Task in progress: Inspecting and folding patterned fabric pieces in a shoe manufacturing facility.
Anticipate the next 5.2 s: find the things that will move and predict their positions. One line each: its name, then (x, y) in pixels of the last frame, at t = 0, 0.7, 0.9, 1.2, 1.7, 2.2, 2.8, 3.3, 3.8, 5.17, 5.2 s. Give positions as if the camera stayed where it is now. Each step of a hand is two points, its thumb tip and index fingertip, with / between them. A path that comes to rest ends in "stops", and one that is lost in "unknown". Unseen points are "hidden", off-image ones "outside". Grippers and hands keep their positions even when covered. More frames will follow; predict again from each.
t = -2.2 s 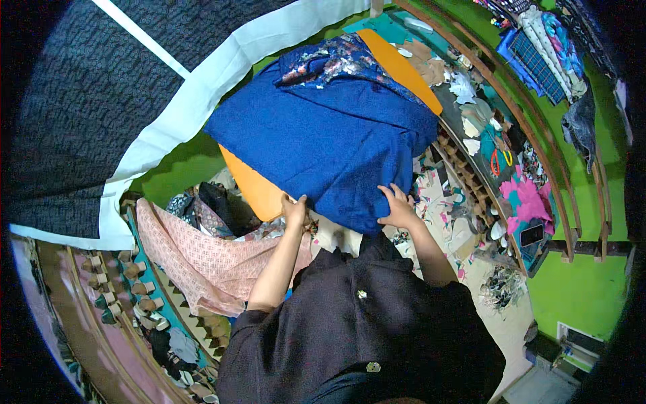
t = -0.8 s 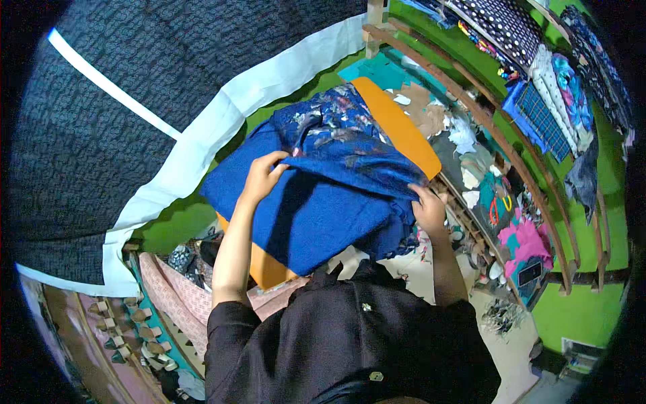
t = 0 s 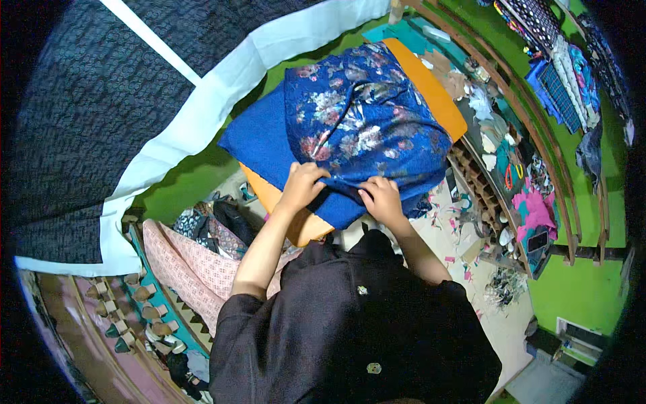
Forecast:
blue floral patterned fabric: (343, 133) (352, 137) (355, 134) (362, 146) (356, 147) (359, 124) (361, 110) (357, 107) (368, 108) (381, 126) (383, 126)
left hand: (321, 184)/(325, 177) (313, 182)/(322, 172) (313, 176)/(322, 167) (304, 165)/(311, 153) (331, 212)/(330, 187) (331, 153)/(325, 131) (323, 108)/(314, 92) (361, 163)/(360, 144) (357, 146)/(370, 141) (319, 72)/(334, 55) (321, 73)/(336, 56)
right hand: (361, 196)/(363, 186) (381, 220)/(385, 201) (417, 227)/(415, 212) (460, 214)/(465, 206) (419, 241)/(422, 227) (411, 209)/(417, 199) (374, 155)/(379, 134) (371, 123)/(372, 110) (397, 176)/(399, 157) (399, 211)/(408, 193) (399, 210)/(408, 193)

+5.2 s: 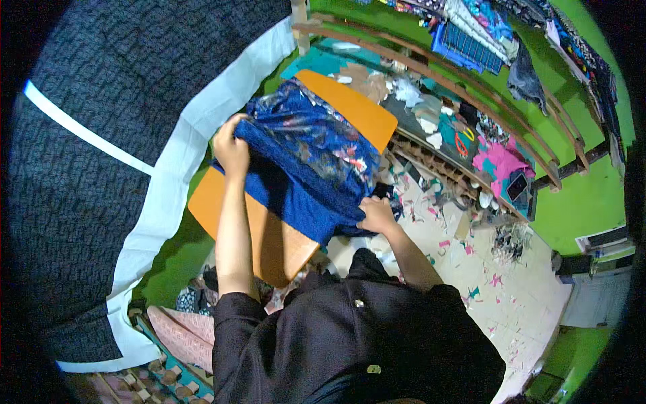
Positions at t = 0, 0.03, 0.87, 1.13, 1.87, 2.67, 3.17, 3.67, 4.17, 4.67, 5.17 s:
blue floral patterned fabric: (308, 160) (310, 159) (320, 155) (316, 154) (314, 166) (296, 170) (299, 168) (303, 163) (323, 149) (323, 153) (296, 117)
left hand: (237, 136)/(244, 117) (240, 137)/(246, 117) (276, 152)/(266, 137) (338, 225)/(337, 220) (263, 239)/(260, 236) (307, 235)/(301, 233) (321, 232)/(324, 236) (311, 199)/(313, 208) (277, 138)/(279, 142) (235, 128)/(238, 131) (154, 139)/(159, 141)
right hand: (360, 226)/(362, 207) (360, 225)/(362, 206) (422, 178)/(428, 171) (416, 177)/(419, 173) (474, 111)/(470, 114) (333, 243)/(329, 238) (339, 250)/(332, 226) (341, 237)/(344, 212) (337, 234)/(354, 213) (378, 227)/(380, 211) (370, 84)/(369, 75)

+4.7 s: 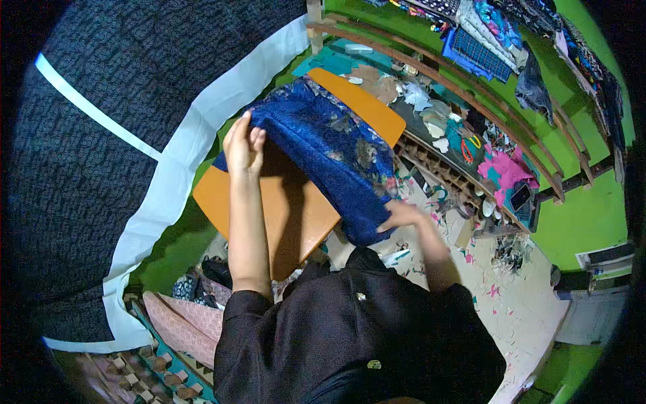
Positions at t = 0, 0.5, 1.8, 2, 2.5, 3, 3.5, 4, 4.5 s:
blue floral patterned fabric: (331, 147) (307, 109) (291, 171) (260, 170) (267, 186) (256, 189) (265, 192) (283, 184) (256, 185)
left hand: (247, 115)/(249, 119) (165, 121)/(170, 124) (285, 217)/(291, 211) (270, 210)/(281, 203) (274, 229)/(278, 226) (277, 226)/(281, 220) (267, 225)/(271, 217) (260, 223)/(269, 215) (270, 221)/(289, 215)
right hand: (380, 225)/(384, 210) (381, 82)/(381, 74) (346, 138)/(350, 145) (267, 197)/(269, 195) (304, 215)/(312, 206) (296, 247)/(293, 242) (303, 231)/(308, 229) (379, 110)/(379, 116) (292, 247)/(283, 242)

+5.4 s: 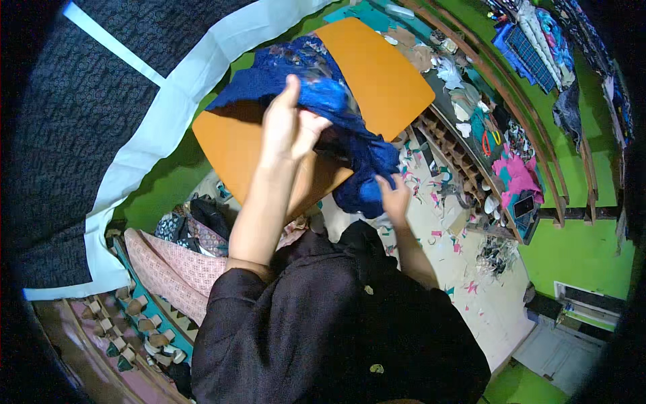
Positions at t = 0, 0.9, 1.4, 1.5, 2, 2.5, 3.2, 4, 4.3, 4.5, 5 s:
blue floral patterned fabric: (323, 105) (347, 101) (397, 115) (406, 120) (428, 124) (426, 134) (406, 119) (407, 97) (406, 96) (403, 92) (399, 94)
left hand: (289, 77)/(319, 74) (275, 47)/(305, 50) (257, 72)/(285, 62) (277, 65)/(305, 59) (337, 67)/(360, 66) (380, 65)/(397, 72) (355, 49)/(376, 51) (388, 51)/(403, 50) (378, 62)/(397, 56) (379, 66)/(398, 60) (374, 74)/(392, 64)
right hand: (381, 179)/(388, 177) (393, 145)/(373, 134) (455, 146)/(458, 129) (466, 154)/(463, 133) (489, 139)/(496, 134) (504, 152)/(505, 142) (447, 190)/(450, 178) (398, 149)/(394, 138) (395, 137)/(404, 129) (386, 138)/(399, 130) (393, 151)/(396, 148)

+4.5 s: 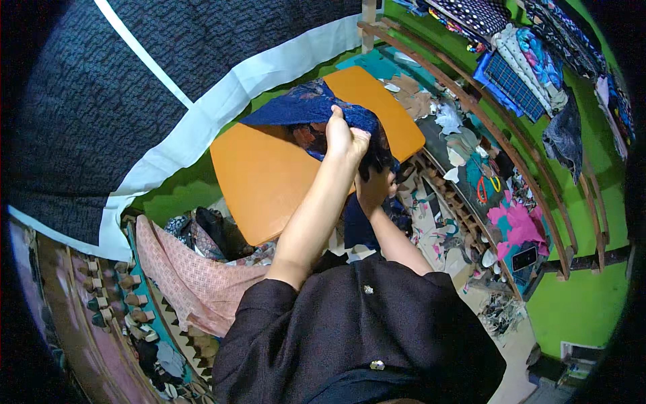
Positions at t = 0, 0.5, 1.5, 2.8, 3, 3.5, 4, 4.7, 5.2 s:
blue floral patterned fabric: (365, 129) (360, 131) (348, 149) (370, 146) (367, 145) (367, 143) (366, 134) (373, 149) (378, 168)
left hand: (332, 105)/(349, 98) (327, 112)/(344, 103) (306, 112)/(322, 103) (308, 61)/(332, 62) (308, 61)/(332, 58) (317, 54)/(341, 54) (324, 66)/(350, 64) (349, 78)/(373, 78) (347, 89)/(368, 89)
right hand: (356, 173)/(371, 168) (362, 186)/(365, 184) (364, 199)/(369, 197) (363, 199)/(388, 187) (373, 193)/(387, 179) (387, 211)/(389, 202) (358, 182)/(370, 183) (381, 211)/(388, 217) (428, 226)/(433, 226)

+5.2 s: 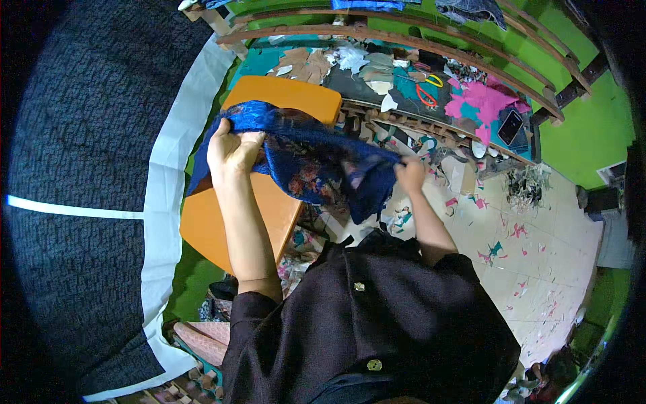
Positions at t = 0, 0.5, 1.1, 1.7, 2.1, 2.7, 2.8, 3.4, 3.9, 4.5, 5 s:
blue floral patterned fabric: (307, 156) (303, 160) (283, 168) (299, 154) (257, 158) (252, 172) (254, 173) (249, 171) (247, 166) (251, 167) (235, 179)
left hand: (223, 118)/(240, 103) (170, 169)/(181, 156) (251, 169)/(219, 166) (267, 112)/(276, 91) (125, 161)/(123, 145) (197, 206)/(177, 210) (221, 233)/(205, 239) (254, 216)/(257, 217) (289, 190)/(268, 179) (235, 190)/(243, 186) (249, 180)/(254, 172)
right hand: (396, 166)/(402, 162) (422, 154)/(424, 143) (355, 157)/(341, 146) (363, 156)/(367, 146) (361, 124)/(360, 108) (271, 123)/(268, 97) (278, 133)/(276, 110) (295, 229)/(294, 219) (281, 150)/(277, 147) (328, 137)/(329, 125) (288, 175)/(296, 156)

